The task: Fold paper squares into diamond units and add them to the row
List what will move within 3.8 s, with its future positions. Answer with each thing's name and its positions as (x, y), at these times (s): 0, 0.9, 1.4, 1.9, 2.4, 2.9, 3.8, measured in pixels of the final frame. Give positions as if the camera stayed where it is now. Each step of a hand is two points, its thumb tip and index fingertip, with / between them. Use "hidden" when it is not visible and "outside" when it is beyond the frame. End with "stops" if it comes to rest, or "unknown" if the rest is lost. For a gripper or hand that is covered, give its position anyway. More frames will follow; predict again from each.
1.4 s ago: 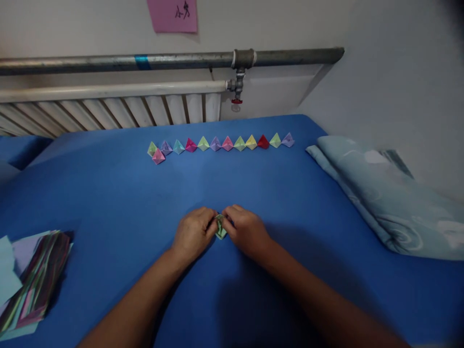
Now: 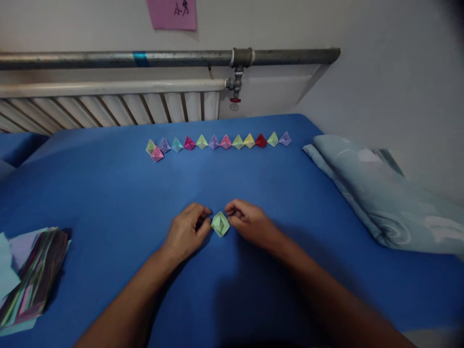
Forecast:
light green origami diamond: (220, 224) (220, 225) (220, 226) (221, 226) (223, 223) (181, 177) (172, 155)
left hand: (208, 218)/(211, 214) (219, 235)/(220, 234) (215, 237)/(220, 225) (215, 236)/(220, 236) (225, 223)/(221, 230) (176, 180)/(179, 183) (172, 161)/(170, 163)
right hand: (231, 217)/(227, 216) (228, 233)/(227, 237) (229, 235)/(222, 229) (230, 234)/(221, 233) (234, 234)/(223, 235) (238, 224)/(224, 214) (237, 219)/(225, 217)

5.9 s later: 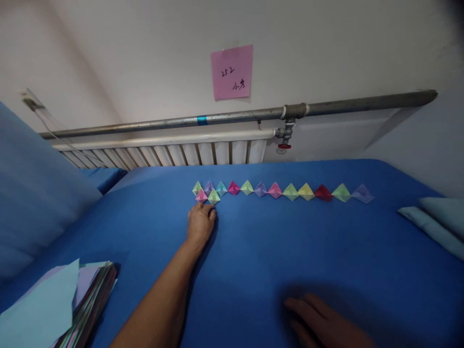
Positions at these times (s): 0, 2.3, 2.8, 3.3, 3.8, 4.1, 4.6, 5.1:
left hand: (211, 210)/(212, 206) (209, 207)/(210, 204) (207, 216)/(210, 212) (209, 247)/(211, 242) (208, 271)/(213, 260) (205, 289)/(211, 275) (113, 326)/(114, 296) (38, 342)/(51, 326)

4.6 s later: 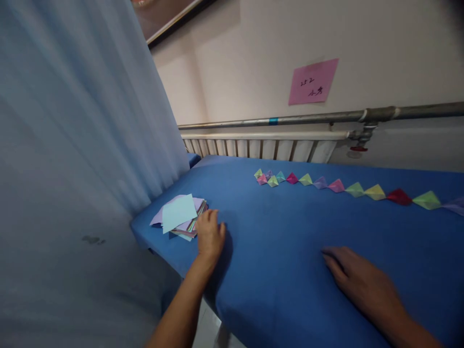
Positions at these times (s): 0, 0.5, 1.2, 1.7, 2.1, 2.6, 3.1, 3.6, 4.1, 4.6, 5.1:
light blue paper sheet: (179, 213) (178, 210) (199, 204) (198, 208) stops
lavender paper sheet: (159, 217) (159, 217) (159, 217) (169, 211) (197, 222) (305, 268) outside outside hidden outside (353, 319)
left hand: (221, 222)/(219, 210) (188, 217)/(189, 216) (201, 220)/(201, 214) (156, 219)/(159, 218) unknown
right hand: (326, 254)/(319, 253) (324, 254)/(319, 253) (322, 256)/(319, 255) (328, 254)/(318, 252) (331, 256)/(321, 255) (334, 261)/(313, 250) (353, 295)/(339, 267) (359, 315)/(349, 277) (370, 344)/(366, 285) outside outside

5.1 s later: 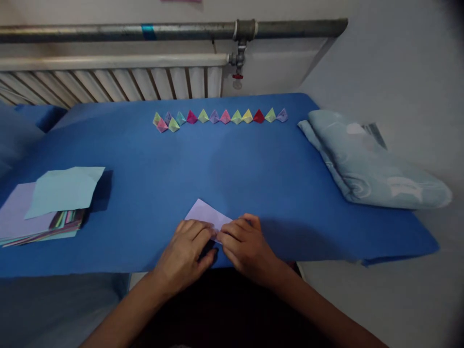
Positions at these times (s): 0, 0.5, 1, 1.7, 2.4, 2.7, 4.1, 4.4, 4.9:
lavender paper sheet: (211, 221) (215, 222) (214, 215) (213, 218) (213, 218) (222, 222) (229, 234) (230, 233) (227, 225)
left hand: (213, 243)/(218, 233) (218, 240)/(221, 233) (215, 230)/(213, 231) (207, 230)/(209, 226) (217, 234)/(220, 228) (215, 235)/(218, 233) (220, 252)/(226, 238) (219, 250)/(225, 238) (219, 240)/(224, 238)
right hand: (224, 239)/(218, 239) (242, 232)/(235, 230) (241, 222)/(240, 226) (240, 224)/(233, 219) (235, 230)/(231, 221) (234, 233)/(230, 213) (251, 249)/(237, 243) (252, 241)/(241, 239) (250, 238)/(245, 240)

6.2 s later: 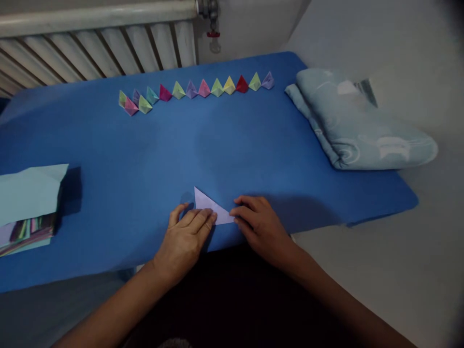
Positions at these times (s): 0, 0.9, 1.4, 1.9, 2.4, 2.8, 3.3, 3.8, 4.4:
lavender paper sheet: (210, 208) (206, 210) (205, 208) (202, 209) (203, 218) (211, 216) (207, 207) (203, 206) (196, 211)
left hand: (203, 226)/(220, 216) (188, 243)/(203, 227) (196, 220)/(195, 214) (188, 214)/(191, 219) (189, 221)/(191, 227) (197, 207)/(200, 205) (203, 207)/(197, 187) (194, 203)/(191, 194) (192, 204)/(186, 185)
right hand: (240, 216)/(228, 214) (215, 210)/(211, 200) (218, 213)/(207, 199) (225, 207)/(214, 204) (214, 213)/(201, 196) (209, 208)/(200, 187) (212, 197)/(197, 182) (217, 197)/(202, 190) (211, 211)/(197, 202)

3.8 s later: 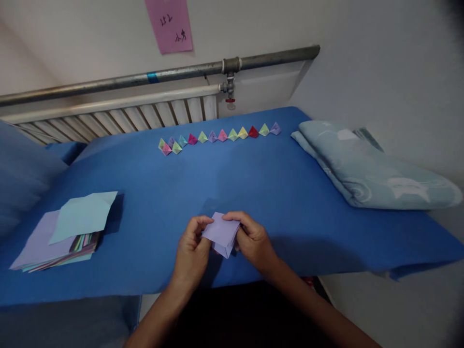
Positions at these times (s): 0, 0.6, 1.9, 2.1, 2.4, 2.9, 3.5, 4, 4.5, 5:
left hand: (215, 231)/(212, 222) (214, 232)/(207, 214) (208, 222)/(210, 219) (211, 239)/(220, 236) (216, 244)/(223, 242) (217, 253)/(221, 242) (218, 251)/(222, 245) (214, 243)/(217, 240) (213, 237)/(210, 239) (213, 237)/(209, 240)
right hand: (234, 227)/(221, 220) (229, 239)/(217, 230) (231, 232)/(226, 235) (232, 233)/(227, 236) (236, 244)/(225, 244) (236, 250)/(227, 244) (234, 251)/(227, 244) (238, 236)/(232, 239) (237, 232)/(238, 239) (237, 232)/(238, 239)

